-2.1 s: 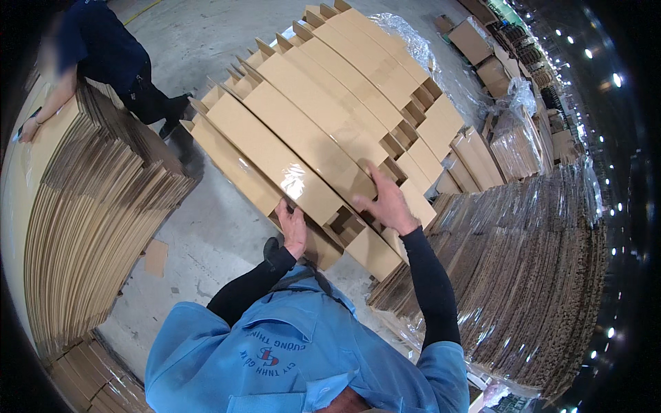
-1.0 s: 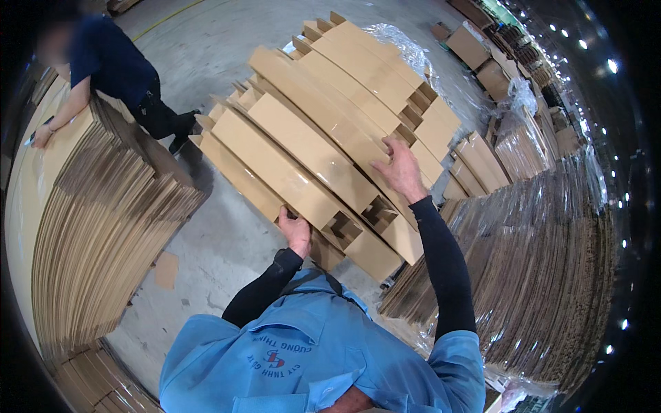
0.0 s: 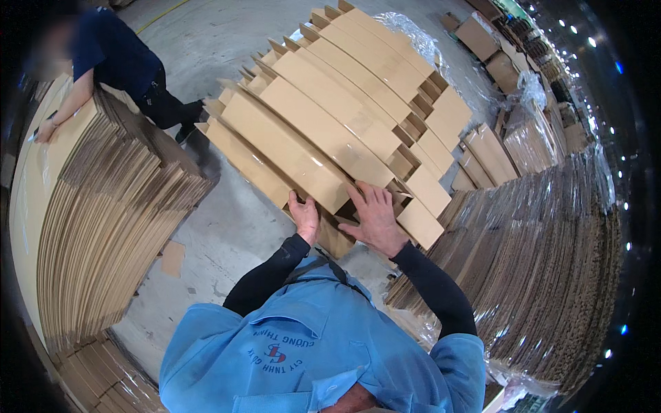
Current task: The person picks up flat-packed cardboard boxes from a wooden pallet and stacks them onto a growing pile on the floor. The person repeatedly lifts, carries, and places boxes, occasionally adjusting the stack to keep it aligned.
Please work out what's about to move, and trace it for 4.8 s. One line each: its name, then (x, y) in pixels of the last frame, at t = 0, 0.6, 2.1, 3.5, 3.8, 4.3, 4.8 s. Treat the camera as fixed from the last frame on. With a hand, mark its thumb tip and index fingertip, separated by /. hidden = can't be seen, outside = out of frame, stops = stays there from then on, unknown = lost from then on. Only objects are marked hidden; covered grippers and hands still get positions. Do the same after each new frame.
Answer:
long narrow cardboard box: (263, 178) (245, 195) (347, 37) (336, 27) (347, 25) (347, 25) hidden
long narrow cardboard box: (305, 165) (286, 189) (370, 57) (354, 47) (361, 45) (361, 45) hidden
left hand: (310, 194)/(301, 189) (259, 206)/(255, 203) (322, 55)/(328, 53) (231, 80)/(229, 71) (221, 88)/(215, 79) (363, 277)/(371, 234) (371, 406)/(387, 401)
right hand: (345, 227)/(351, 186) (349, 231)/(342, 188) (338, 84)/(363, 73) (343, 68)/(365, 67) (435, 165)/(458, 157) (418, 346)/(424, 343) outside

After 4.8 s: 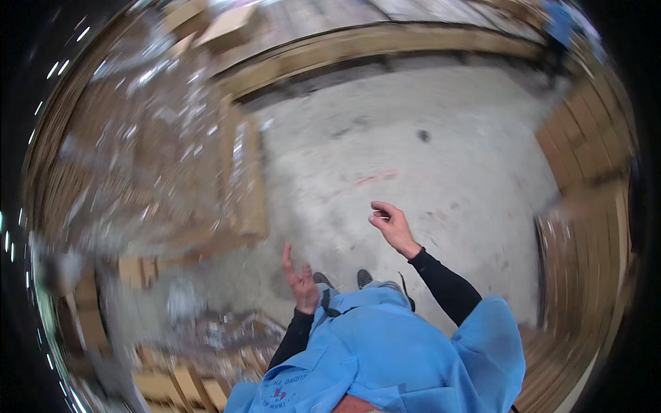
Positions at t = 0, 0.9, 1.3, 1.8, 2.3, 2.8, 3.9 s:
left hand: (307, 263)/(288, 247) (364, 132)/(359, 130) (383, 120)/(372, 121) (425, 87)/(416, 86) (456, 63)/(448, 62) (461, 58)/(452, 58) (493, 38)/(487, 38)
right hand: (371, 219)/(372, 206) (443, 201)/(444, 205) (449, 177)/(449, 185) (499, 129)/(500, 133) (496, 113)/(496, 120) (525, 83)/(526, 87) (529, 72)/(530, 74)

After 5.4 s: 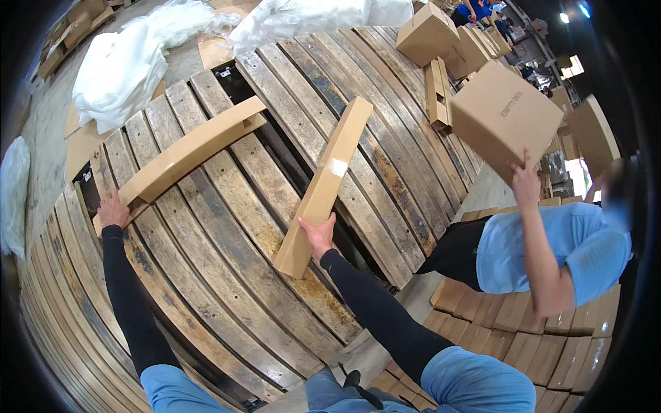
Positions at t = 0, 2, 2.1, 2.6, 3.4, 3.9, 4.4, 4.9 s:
long narrow cardboard box: (181, 155) (310, 280) (318, 288) (349, 289) (384, 206) (387, 197) (400, 173) (394, 153)
long narrow cardboard box: (323, 188) (339, 280) (349, 284) (380, 287) (412, 204) (412, 192) (418, 172) (400, 157)
left hand: (122, 211)/(115, 194) (315, 299)/(299, 289) (322, 307)/(308, 295) (343, 305)/(325, 292) (382, 239)/(373, 229) (389, 239)/(376, 231) (393, 219)/(384, 207) (391, 212)/(383, 198)
right hand: (298, 219)/(322, 210) (414, 364)/(414, 360) (415, 375)/(415, 372) (407, 358)/(410, 352) (456, 295)/(456, 291) (448, 259)/(445, 255) (448, 221)/(444, 218) (435, 132)/(435, 123)

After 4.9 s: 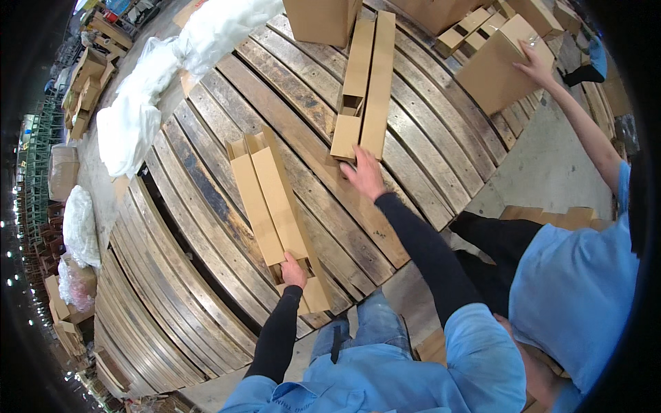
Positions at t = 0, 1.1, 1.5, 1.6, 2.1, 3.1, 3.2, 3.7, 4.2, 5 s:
long narrow cardboard box: (262, 222) (260, 214) (262, 216) (261, 215) (268, 217) (268, 322) (258, 348) outside outside outside
long narrow cardboard box: (285, 217) (280, 207) (282, 206) (282, 206) (287, 205) (265, 333) (260, 358) outside outside outside
long narrow cardboard box: (354, 85) (307, 195) (306, 193) (307, 194) (305, 191) (261, 353) (260, 375) outside outside outside
long narrow cardboard box: (380, 85) (378, 85) (349, 165) (343, 174) (341, 162) (261, 361) (262, 382) outside outside outside
left hand: (298, 267)/(286, 254) (315, 242)/(288, 245) (319, 244)/(291, 246) (321, 243)/(293, 246) (324, 242)/(298, 244) (305, 350)/(289, 353) (302, 370)/(290, 373) outside outside outside
right hand: (344, 167)/(356, 145) (365, 139)/(376, 131) (376, 230)/(364, 234) (378, 227)/(371, 230) (336, 235)/(358, 206) (320, 354)/(301, 340) (317, 371)/(298, 361) outside outside outside

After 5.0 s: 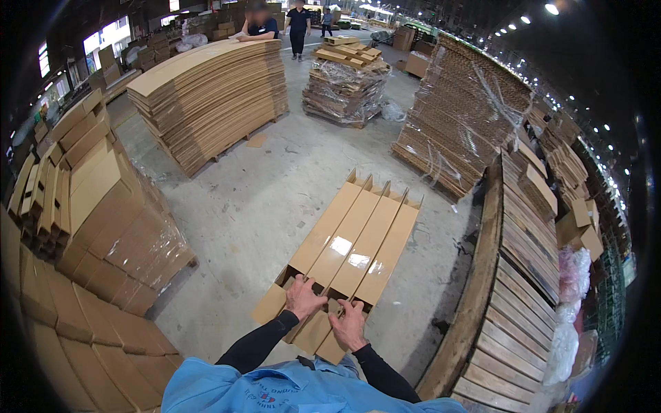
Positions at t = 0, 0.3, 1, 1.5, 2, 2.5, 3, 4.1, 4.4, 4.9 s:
long narrow cardboard box: (315, 237) (315, 178) (342, 106) (358, 66) (362, 40) (359, 35) (349, 41) stops
long narrow cardboard box: (337, 248) (332, 188) (353, 114) (366, 72) (369, 44) (365, 39) (354, 44) stops
long narrow cardboard box: (356, 260) (349, 200) (365, 122) (376, 78) (378, 48) (372, 42) (361, 47) (358, 47) stops
long narrow cardboard box: (378, 271) (367, 214) (379, 135) (386, 91) (390, 57) (381, 50) (370, 50) (368, 53) (366, 54) (363, 55)
left hand: (324, 299)/(313, 282) (321, 234)/(311, 221) (347, 144)/(340, 138) (362, 93)/(357, 87) (365, 60)/(362, 55) (362, 50)/(359, 45) (350, 51)/(345, 47) (331, 45)/(323, 47) stops
right hand: (330, 315)/(340, 301) (329, 244)/(337, 234) (359, 143)/(360, 139) (371, 94)/(372, 91) (375, 60)/(377, 57) (369, 50)/(371, 48) (368, 51)/(371, 48) (372, 52)/(372, 53) stops

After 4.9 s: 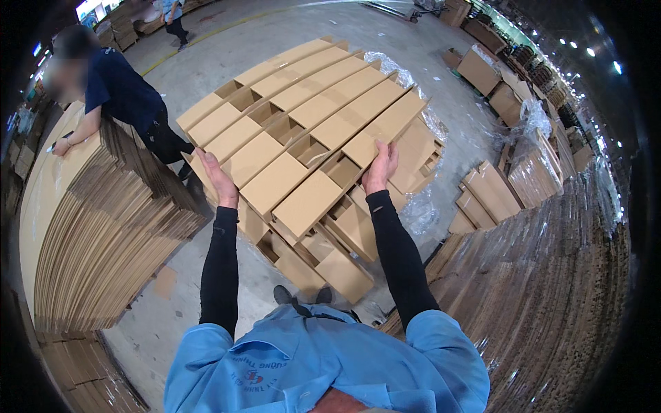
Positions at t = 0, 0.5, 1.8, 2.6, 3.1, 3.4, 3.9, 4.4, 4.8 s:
left hand: (206, 154)/(197, 147) (200, 154)/(196, 145) (222, 268)/(207, 267) (261, 379)/(257, 382) outside outside outside outside outside
right hand: (381, 142)/(389, 138) (378, 142)/(385, 137) (424, 179)/(427, 165) (267, 361)/(258, 354) (243, 352)/(239, 347) (217, 379)/(214, 378) (209, 411)/(207, 406) outside outside

